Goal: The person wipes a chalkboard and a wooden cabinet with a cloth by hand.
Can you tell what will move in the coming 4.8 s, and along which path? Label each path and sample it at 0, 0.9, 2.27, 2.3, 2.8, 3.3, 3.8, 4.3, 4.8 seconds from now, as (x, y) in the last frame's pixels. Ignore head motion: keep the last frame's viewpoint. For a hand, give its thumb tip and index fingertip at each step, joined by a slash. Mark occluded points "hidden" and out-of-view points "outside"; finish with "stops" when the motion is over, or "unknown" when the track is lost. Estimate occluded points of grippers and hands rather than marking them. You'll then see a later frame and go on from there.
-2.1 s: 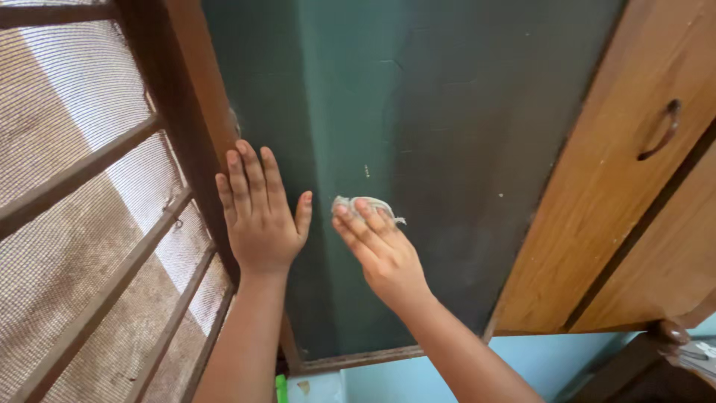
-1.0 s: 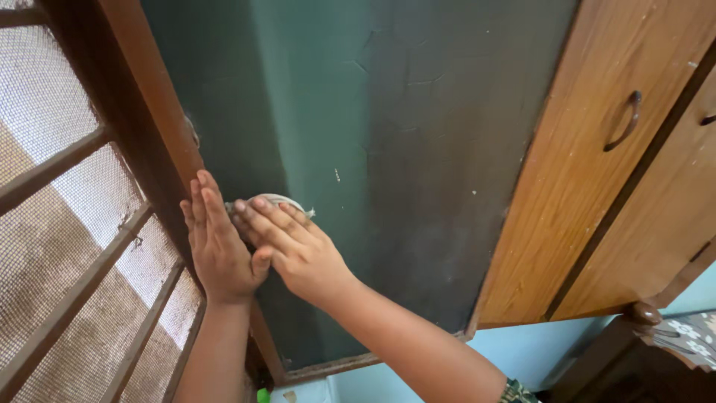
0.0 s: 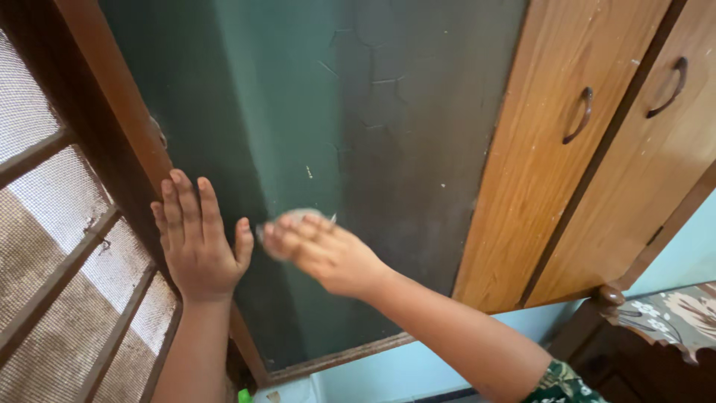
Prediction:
small white cloth: (293, 231) (391, 238) (430, 253) (430, 249) (435, 274) (435, 254) (431, 264) (433, 268) (435, 289)
left hand: (241, 217)/(199, 177) (248, 213)/(228, 172) (251, 211)/(230, 169) (251, 212)/(231, 169) (254, 215)/(234, 171) (250, 213)/(229, 170) (265, 220)/(235, 184) (344, 364)/(323, 333) (334, 390)/(319, 349)
right hand: (305, 255)/(272, 231) (399, 248)/(383, 235) (427, 262)/(431, 240) (426, 263)/(430, 241) (422, 283)/(440, 261) (427, 268)/(434, 247) (437, 276)/(435, 257) (441, 284)/(435, 268) (440, 297)/(435, 288)

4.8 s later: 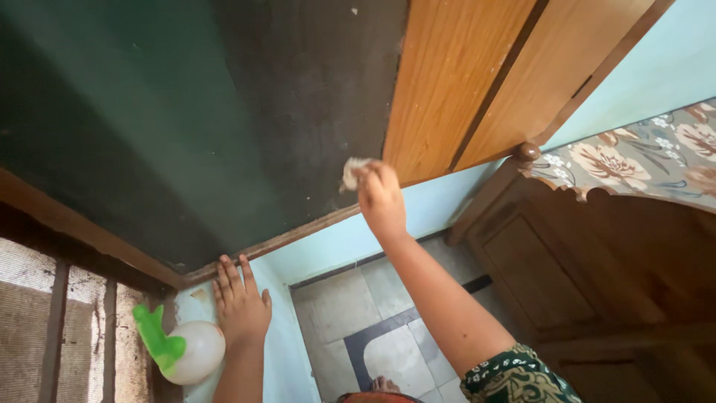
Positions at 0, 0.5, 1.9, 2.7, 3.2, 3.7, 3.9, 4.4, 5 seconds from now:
small white cloth: (356, 174) (354, 198) (316, 202) (336, 189) (312, 193) (297, 210) (263, 207) (222, 239) (220, 249)
left hand: (266, 291)/(240, 257) (261, 292)/(240, 254) (260, 291)/(239, 256) (261, 289)/(240, 253) (262, 291)/(241, 253) (260, 290)/(240, 253) (259, 292)/(236, 257) (250, 293)/(209, 273) (254, 300)/(221, 278)
right hand: (362, 182)/(356, 173) (358, 201)/(353, 194) (316, 211)/(310, 204) (332, 199)/(328, 191) (317, 205)/(308, 196) (300, 226)/(288, 213) (272, 225)/(257, 212) (236, 261)/(217, 249) (229, 270)/(208, 266)

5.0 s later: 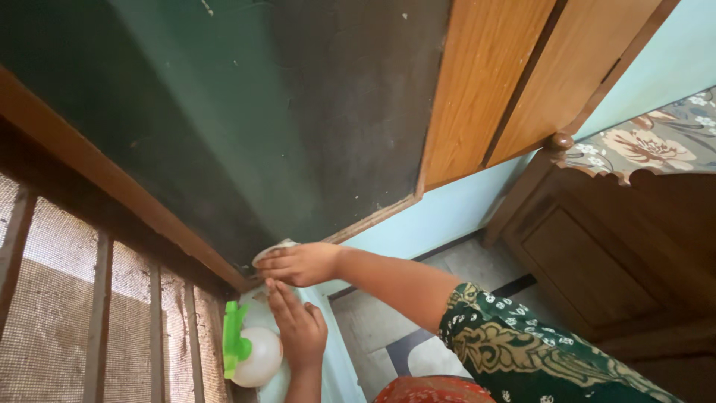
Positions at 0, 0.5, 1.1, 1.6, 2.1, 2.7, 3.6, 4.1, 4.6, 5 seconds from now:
small white cloth: (275, 254) (271, 258) (366, 213) (391, 186) (399, 196) (405, 187) (396, 206) (413, 205) (395, 218) (381, 221)
left hand: (307, 303)/(277, 282) (331, 306)/(290, 285) (328, 289)/(287, 270) (327, 293)/(291, 265) (323, 297)/(292, 264) (323, 298)/(292, 265) (321, 298)/(290, 264) (322, 297)/(292, 264) (323, 296)/(291, 262) (315, 305)/(286, 268)
right hand: (285, 274)/(266, 270) (281, 280)/(254, 276) (372, 230)/(357, 214) (391, 206)/(389, 185) (399, 211)/(400, 196) (406, 204)/(410, 187) (396, 217)/(401, 204) (414, 214)/(419, 202) (397, 229)/(402, 216) (383, 235)/(380, 220)

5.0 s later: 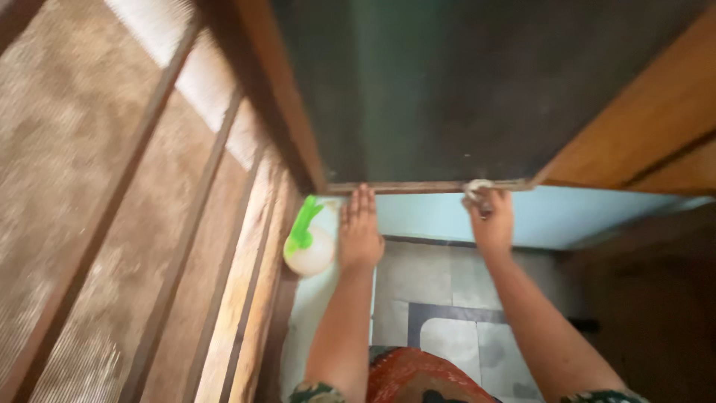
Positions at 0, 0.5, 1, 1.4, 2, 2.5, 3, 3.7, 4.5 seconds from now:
small white cloth: (478, 191) (469, 178) (481, 166) (491, 152) (478, 146) (497, 134) (489, 146) (472, 182) (403, 189)
left hand: (375, 236)/(366, 190) (360, 237)/(351, 194) (361, 233)/(354, 190) (364, 235)/(352, 192) (369, 235)/(352, 191) stops
right hand: (472, 207)/(477, 190) (474, 190)/(472, 181) (482, 177)/(482, 166) (487, 172)/(491, 155) (486, 154)/(486, 152) (503, 149)/(504, 140) (495, 159)/(495, 152) (482, 190)/(477, 181) (412, 202)/(408, 193)

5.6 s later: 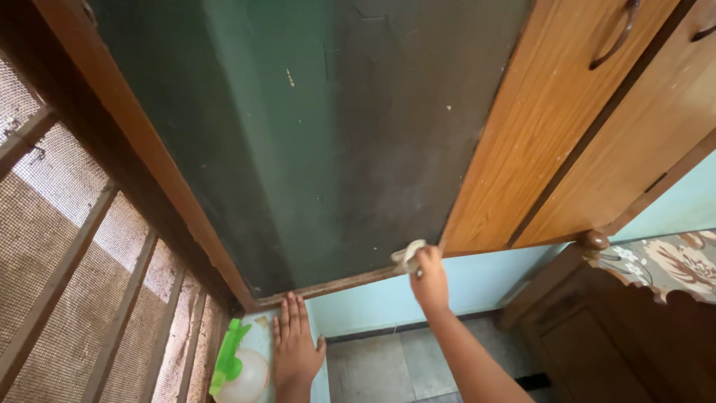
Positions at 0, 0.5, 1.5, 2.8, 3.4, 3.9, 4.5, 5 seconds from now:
small white cloth: (409, 256) (413, 261) (435, 236) (467, 211) (471, 184) (476, 143) (458, 221) (457, 218)
left hand: (321, 338)/(295, 297) (321, 338)/(296, 297) (325, 336)/(299, 295) (458, 128)/(477, 76) (458, 128)/(479, 76) stops
right hand: (414, 269)/(412, 252) (418, 264)/(417, 253) (442, 245)/(444, 233) (472, 222)/(473, 211) (476, 191)/(482, 181) (484, 167)/(491, 147) (462, 223)/(467, 216) (465, 223)/(469, 215)

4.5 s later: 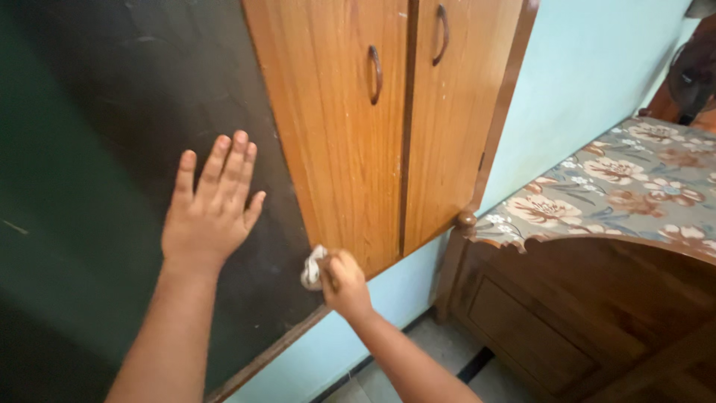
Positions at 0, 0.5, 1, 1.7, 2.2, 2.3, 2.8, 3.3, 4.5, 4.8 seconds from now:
small white cloth: (314, 268) (317, 262) (301, 225) (301, 255) (313, 284) (311, 260) (325, 279) (308, 251) (241, 89) (242, 94)
left hand: (261, 193)/(250, 143) (261, 191)/(251, 143) (259, 190)/(248, 142) (257, 194)/(246, 145) (256, 195)/(245, 146) (256, 194)/(246, 145) (258, 192)/(246, 143) (254, 194)/(243, 145) (249, 204)/(237, 157) (182, 163)/(142, 84)
right hand: (320, 267)/(320, 260) (326, 262)/(326, 254) (316, 231)/(313, 223) (314, 256)/(312, 249) (324, 281)/(323, 272) (322, 261)/(321, 253) (333, 287)/(333, 263) (321, 258)/(311, 240) (268, 99)/(247, 74) (271, 106)/(247, 82)

